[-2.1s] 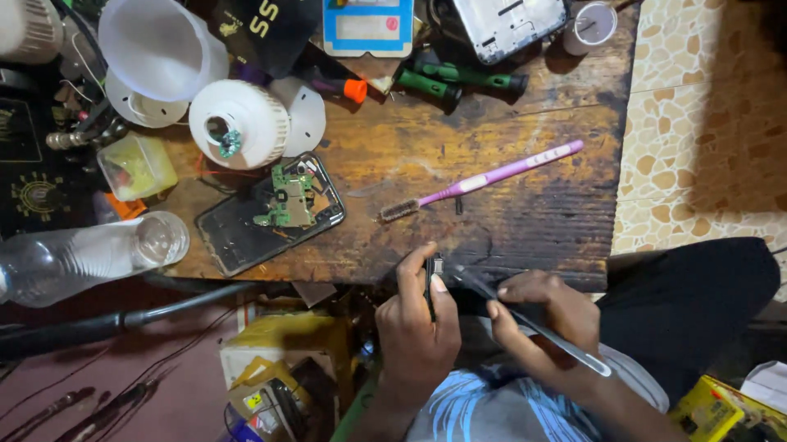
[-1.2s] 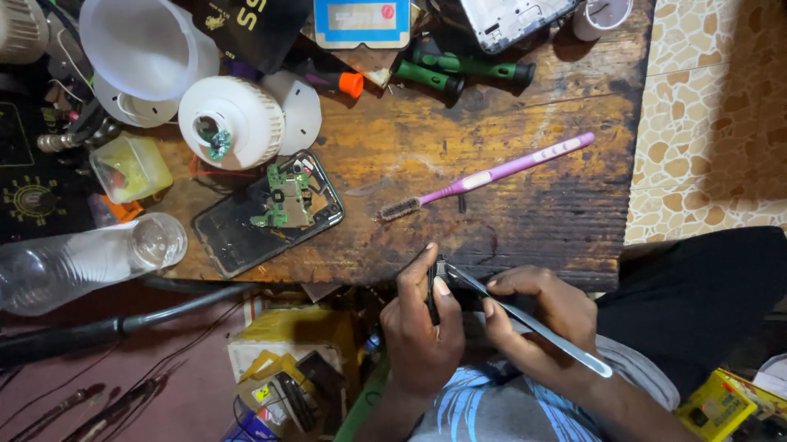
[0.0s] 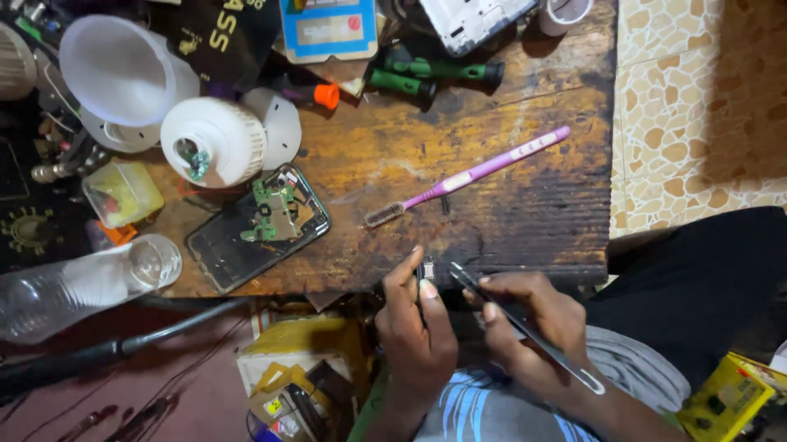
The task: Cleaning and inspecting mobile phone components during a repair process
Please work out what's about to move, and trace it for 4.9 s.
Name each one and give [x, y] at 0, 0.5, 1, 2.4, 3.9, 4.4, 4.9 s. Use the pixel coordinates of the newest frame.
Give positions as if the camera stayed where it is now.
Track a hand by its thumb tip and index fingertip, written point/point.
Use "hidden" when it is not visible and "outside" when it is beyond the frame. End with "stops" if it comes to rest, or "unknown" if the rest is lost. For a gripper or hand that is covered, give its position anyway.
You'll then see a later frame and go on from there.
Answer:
black metal tweezers: [526, 329] [513, 322] [509, 322] [507, 315] hidden [492, 225] [492, 225]
small black phone speaker module: [424, 282] [428, 279] [428, 280] [425, 280] [414, 287] [425, 342] [508, 383]
tiny black strip: [445, 205] [445, 205] [445, 205] [445, 205] [440, 204] [470, 251] [505, 305]
left hand: [424, 287]/[420, 253] [426, 284]/[419, 251] [426, 286]/[422, 250] [418, 287]/[422, 253] [415, 292]/[405, 257] [422, 347]/[404, 308] [515, 404]/[493, 361]
right hand: [492, 310]/[490, 286] [478, 303]/[475, 287] [473, 307]/[475, 287] [471, 303]/[469, 287] [439, 223]/[447, 222] [473, 311]/[482, 317] [545, 400]/[536, 382]

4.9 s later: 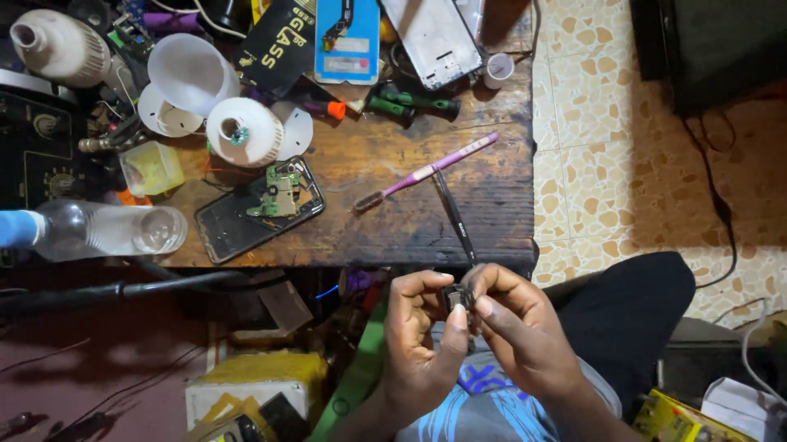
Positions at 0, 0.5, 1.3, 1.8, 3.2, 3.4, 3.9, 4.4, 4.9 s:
small black phone speaker module: [456, 300] [468, 324] hidden hidden [481, 362] [477, 360] [487, 354] [500, 341] [496, 335]
tiny black strip: [458, 266] [490, 311] hidden hidden [504, 345] [499, 339] hidden hidden hidden
left hand: [461, 313]/[446, 283] [464, 321]/[471, 304] [527, 354]/[527, 363] [520, 376]/[529, 387] [504, 357]/[503, 359] [500, 349]/[496, 356] [485, 366]/[488, 310] [506, 372]/[502, 319] [500, 364]/[503, 318]
right hand: [481, 306]/[477, 305] [501, 318]/[497, 318] [551, 358]/[535, 364] [527, 374]/[512, 367] [514, 351]/[503, 345] [509, 344]/[501, 336] [508, 345]/[516, 359] [510, 325]/[514, 335] [512, 316]/[517, 329]

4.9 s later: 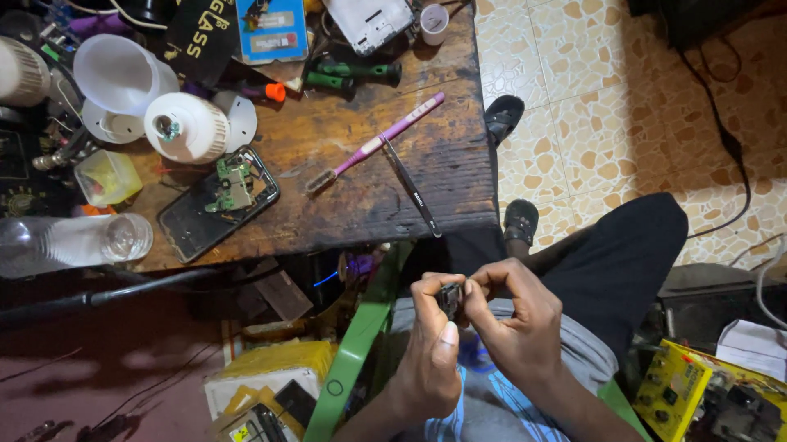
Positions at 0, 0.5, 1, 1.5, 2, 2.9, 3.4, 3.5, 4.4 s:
small black phone speaker module: [450, 301] [449, 299] [453, 310] [455, 301] [456, 304] [460, 307] [462, 309] [462, 309] [474, 318]
left hand: [450, 330]/[460, 284] [451, 327]/[459, 282] [457, 341]/[459, 292] [458, 328]/[462, 283] [459, 332]/[461, 289] [462, 328]/[468, 293] [457, 320]/[468, 308] [456, 317]/[469, 307] [470, 307]/[476, 318]
right hand: [471, 281]/[477, 293] [465, 290]/[470, 300] [466, 298]/[471, 309] [470, 295]/[470, 299] [475, 299]/[475, 300] [476, 307]/[478, 308] [472, 314]/[485, 324] [469, 321]/[481, 321] [487, 324]/[486, 311]

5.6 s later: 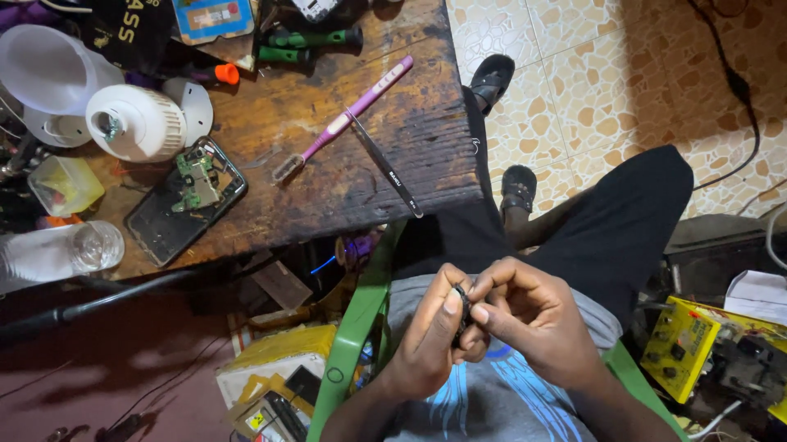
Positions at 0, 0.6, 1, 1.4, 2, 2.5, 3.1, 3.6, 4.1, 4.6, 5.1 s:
small black phone speaker module: [462, 308] [471, 310] [473, 306] [475, 307] [477, 309] [435, 296] [347, 249] [310, 255] [430, 294] [467, 344] [477, 371]
tiny black strip: hidden hidden hidden hidden [495, 303] [507, 268] hidden hidden hidden hidden hidden
left hand: [460, 293]/[471, 307] [466, 302]/[478, 312] [469, 301]/[481, 314] [474, 307]/[488, 306] [474, 313]/[487, 302] [368, 306]/[443, 258] [338, 234]/[351, 231] [299, 241]/[313, 249] [419, 284]/[429, 275] [452, 364]/[461, 344] [468, 392]/[468, 361]
right hand: [474, 310]/[474, 298] [478, 316]/[487, 306] [480, 316]/[489, 306] [494, 315]/[500, 300] [506, 315]/[505, 314] [511, 275]/[514, 274] [369, 193]/[365, 175] [391, 218]/[384, 205] [454, 280]/[444, 262] [487, 331]/[477, 315] [496, 360]/[485, 340]

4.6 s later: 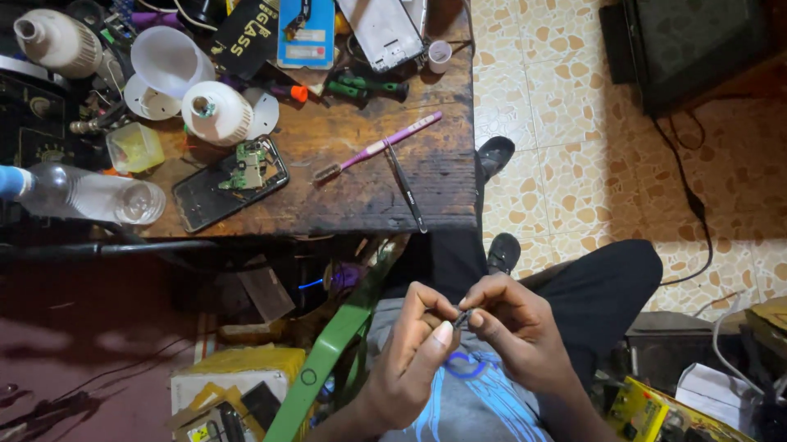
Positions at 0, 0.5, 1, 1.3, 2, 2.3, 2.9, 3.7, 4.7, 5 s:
pink toothbrush: [379, 146] [379, 146] [379, 146] [379, 146] [379, 146] [379, 146] [379, 146] [379, 146] [339, 129] [408, 225]
small black phone speaker module: [456, 323] [461, 343] [463, 358] [470, 334] [454, 322] [454, 329] [451, 350] [421, 323] [316, 236] [316, 234]
left hand: [446, 327]/[451, 323] [454, 352]/[455, 335] [450, 362]/[459, 352] [455, 326]/[468, 328] [456, 324]/[456, 311] [456, 333]/[455, 316] [443, 351]/[448, 338] [404, 318]/[420, 302] [307, 237]/[325, 214] [308, 232]/[331, 210]
right hand: [473, 316]/[465, 308] [478, 337]/[470, 325] [481, 353]/[478, 346] [492, 333]/[490, 327] [479, 306]/[475, 307] [480, 315]/[476, 315] [475, 344]/[472, 337] [446, 320]/[448, 316] [324, 118]/[320, 117] [414, 232]/[363, 212]

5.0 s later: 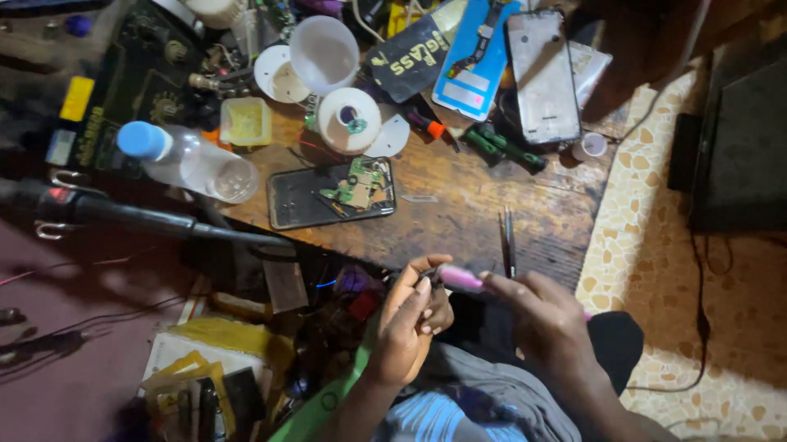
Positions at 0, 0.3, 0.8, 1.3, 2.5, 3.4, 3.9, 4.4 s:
pink toothbrush: [504, 292] [514, 313] [543, 328] [531, 349] [473, 300] [478, 322] [513, 328] [502, 331]
small black phone speaker module: [430, 284] [449, 299] [449, 311] [496, 338] [416, 273] [427, 287] [420, 279] [425, 290]
left hand: [427, 282]/[449, 263] [442, 296]/[468, 279] [432, 306]/[460, 273] [486, 344]/[487, 301] [422, 272]/[418, 266] [429, 291]/[430, 275] [426, 278]/[423, 263] [429, 291]/[425, 276]
right hand: [525, 312]/[483, 277] [527, 316]/[491, 298] [551, 328]/[530, 318] [506, 361]/[508, 364] [482, 341]/[456, 278] [484, 344]/[464, 306] [514, 346]/[504, 304] [500, 352]/[488, 310]

